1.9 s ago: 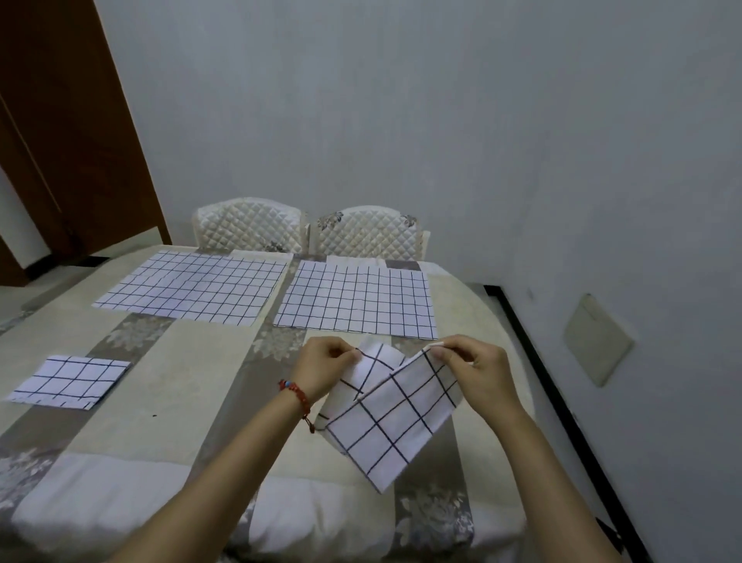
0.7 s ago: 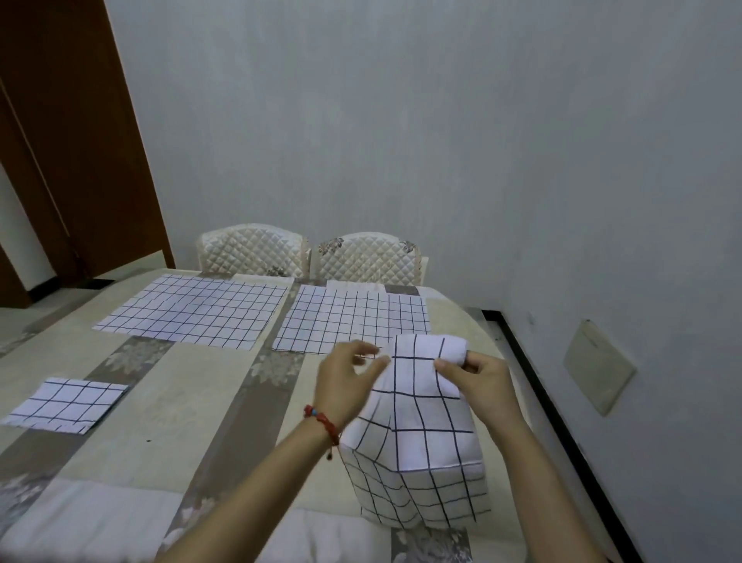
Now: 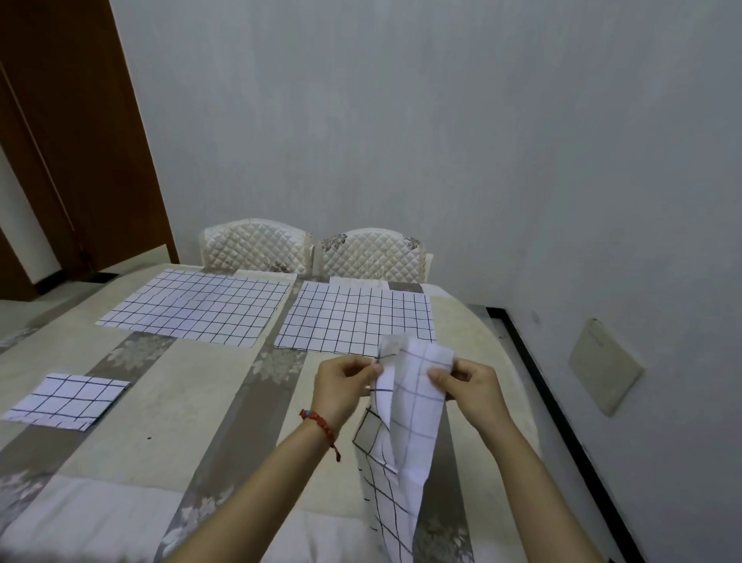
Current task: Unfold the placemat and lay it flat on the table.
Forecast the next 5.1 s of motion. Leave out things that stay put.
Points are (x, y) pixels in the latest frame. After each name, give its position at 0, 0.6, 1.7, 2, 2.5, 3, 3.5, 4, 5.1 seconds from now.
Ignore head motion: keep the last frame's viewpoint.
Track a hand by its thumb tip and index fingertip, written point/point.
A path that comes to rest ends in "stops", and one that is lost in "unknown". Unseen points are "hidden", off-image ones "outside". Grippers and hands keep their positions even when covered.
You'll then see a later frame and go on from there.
white grid-pattern placemat: (400, 435) (374, 382) (363, 445) (359, 456) (360, 456) (361, 453) (357, 449) (349, 449) (345, 449)
left hand: (377, 366)/(380, 372) (271, 308)/(272, 306) (244, 471)/(258, 464) (240, 436)/(238, 441) (279, 397)/(270, 413) (279, 383)/(278, 382) (279, 376)/(270, 381) (257, 412)/(246, 419) (284, 415)/(280, 405)
right hand: (429, 371)/(426, 370) (471, 316)/(472, 323) (494, 512)/(475, 484) (496, 473)/(484, 453) (407, 448)/(417, 433) (409, 452)/(421, 441) (408, 452)/(421, 441) (398, 450)/(415, 438) (378, 436)/(393, 422)

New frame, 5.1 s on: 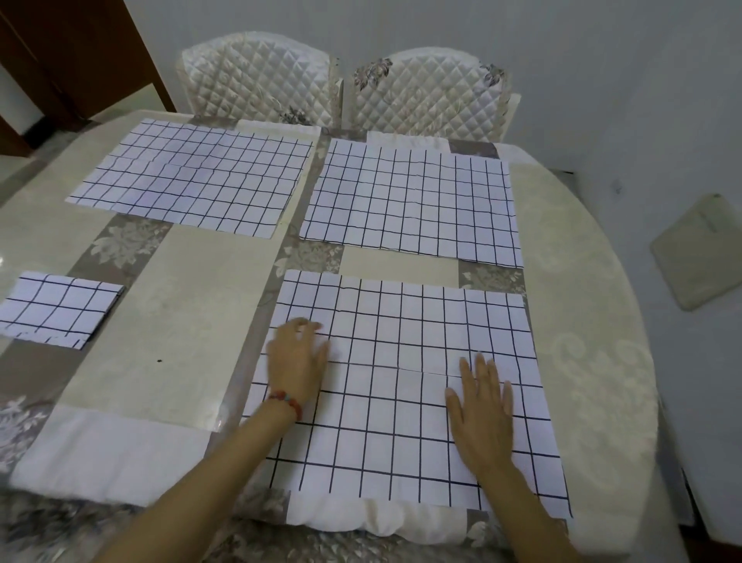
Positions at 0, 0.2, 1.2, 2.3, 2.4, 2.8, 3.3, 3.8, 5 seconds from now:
white grid-pattern placemat: (58, 309) (58, 309) (58, 309) (58, 309) (58, 309) (58, 309) (58, 309) (59, 324) outside
left hand: (323, 342)/(316, 328) (382, 381)/(385, 369) (387, 354)/(356, 322) (322, 384)/(287, 346) (314, 383)/(276, 354) (198, 370)/(211, 365) (36, 305)/(52, 285) (73, 292)/(88, 292) outside
right hand: (451, 383)/(466, 357) (405, 366)/(402, 347) (469, 395)/(486, 371) (468, 401)/(484, 370) (468, 401)/(486, 371) (304, 389)/(313, 359) (111, 387)/(154, 362) (116, 399)/(155, 379) outside

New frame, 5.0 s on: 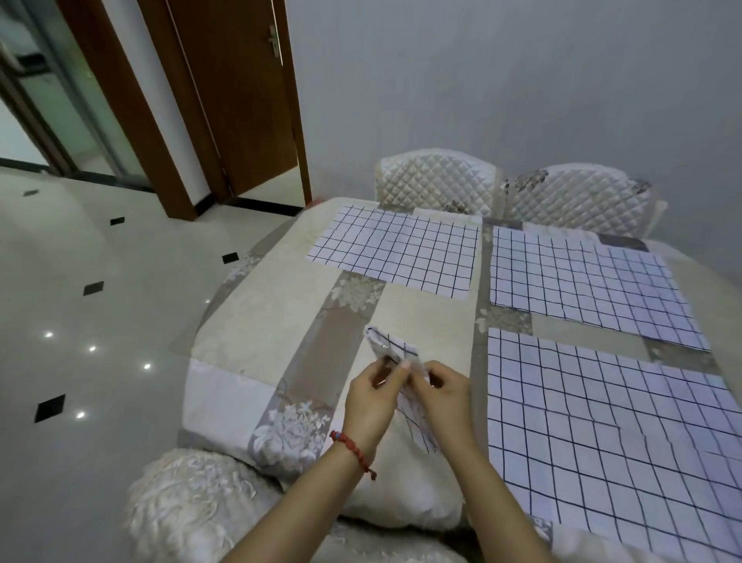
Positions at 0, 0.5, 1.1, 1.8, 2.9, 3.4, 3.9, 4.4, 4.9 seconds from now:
white grid-pattern placemat: (403, 377) (406, 374) (432, 398) (409, 359) (390, 364) (415, 394) (395, 418) (365, 336) (350, 247)
left hand: (411, 360)/(415, 364) (339, 328)/(316, 351) (424, 338)/(407, 336) (375, 297)/(376, 312) (371, 282)/(364, 291) (433, 347)/(416, 318) (418, 343)/(426, 347) (324, 283)/(323, 288) (271, 186)/(273, 187)
right hand: (406, 363)/(416, 388) (479, 337)/(480, 358) (418, 338)/(436, 352) (428, 369)/(426, 372) (479, 374)/(484, 386) (434, 328)/(444, 348) (429, 341)/(428, 351) (452, 286)/(460, 306) (486, 221)/(486, 237)

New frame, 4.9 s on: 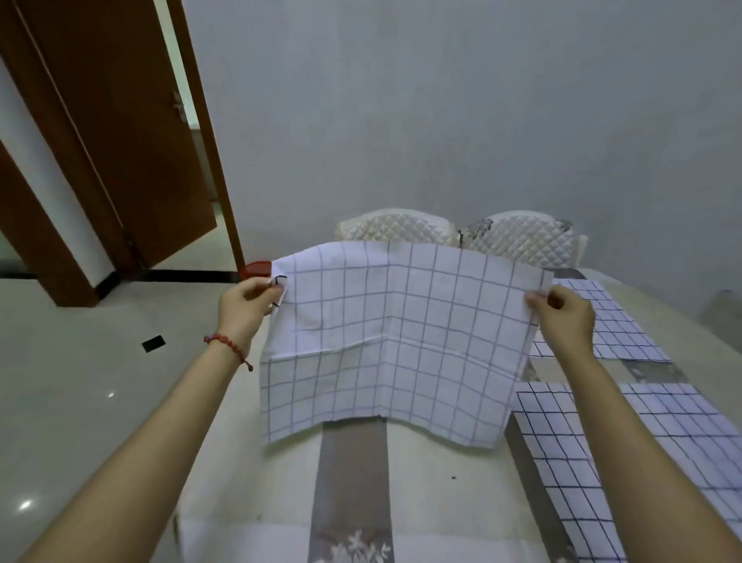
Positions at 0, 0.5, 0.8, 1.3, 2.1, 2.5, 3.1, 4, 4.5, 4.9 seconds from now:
white grid-pattern placemat: (394, 342) (400, 421) (392, 447) (380, 453) (390, 455) (393, 456) (388, 462) (380, 459) stops
left hand: (284, 286)/(281, 285) (251, 431)/(257, 420) (250, 496)/(264, 486) (260, 463)/(257, 482) (268, 478)/(265, 482) (301, 459)/(289, 430) (388, 449)/(377, 428) (389, 450)/(374, 426) (398, 413)/(385, 385) (343, 472)/(324, 439)
right hand: (527, 294)/(532, 311) (566, 473)/(546, 428) (559, 532)/(527, 490) (500, 476)/(501, 498) (510, 485)/(526, 496) (501, 463)/(513, 486) (472, 393)/(482, 404) (459, 445)/(481, 434) (418, 461)/(424, 436) (417, 461)/(423, 435)

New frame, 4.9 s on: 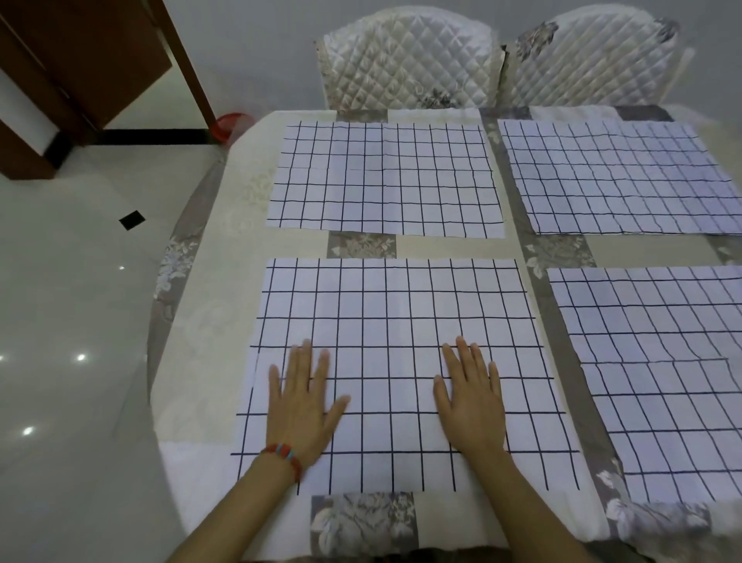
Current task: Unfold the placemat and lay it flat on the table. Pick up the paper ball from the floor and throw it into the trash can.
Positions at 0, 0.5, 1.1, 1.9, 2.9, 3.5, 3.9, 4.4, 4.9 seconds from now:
left hand: (347, 391)/(322, 349) (333, 401)/(320, 354) outside outside outside outside outside outside outside
right hand: (439, 374)/(446, 341) (465, 389)/(469, 361) outside outside outside outside outside outside outside

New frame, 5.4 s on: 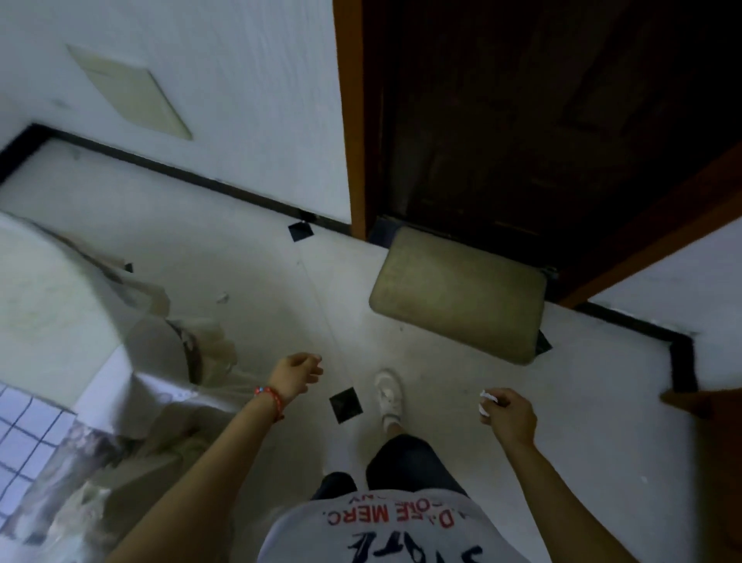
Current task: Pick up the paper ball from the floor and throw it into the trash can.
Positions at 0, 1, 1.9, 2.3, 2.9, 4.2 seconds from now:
crumpled white paper ball: (487, 402) (277, 144) (164, 167) (206, 222) (246, 249) (76, 97)
crumpled white paper ball: (221, 298) (221, 298) (221, 298) (221, 298) (229, 293) (2, 148)
left hand: (315, 358)/(322, 362) (159, 207)/(170, 213) (125, 231)/(137, 236) (184, 265)/(185, 272) (224, 293)/(227, 297) outside/(6, 146)
right hand: (480, 400)/(479, 398) (277, 149)/(276, 151) (169, 172)/(164, 170) (210, 227)/(206, 226) (248, 253)/(247, 253) (77, 102)/(76, 104)

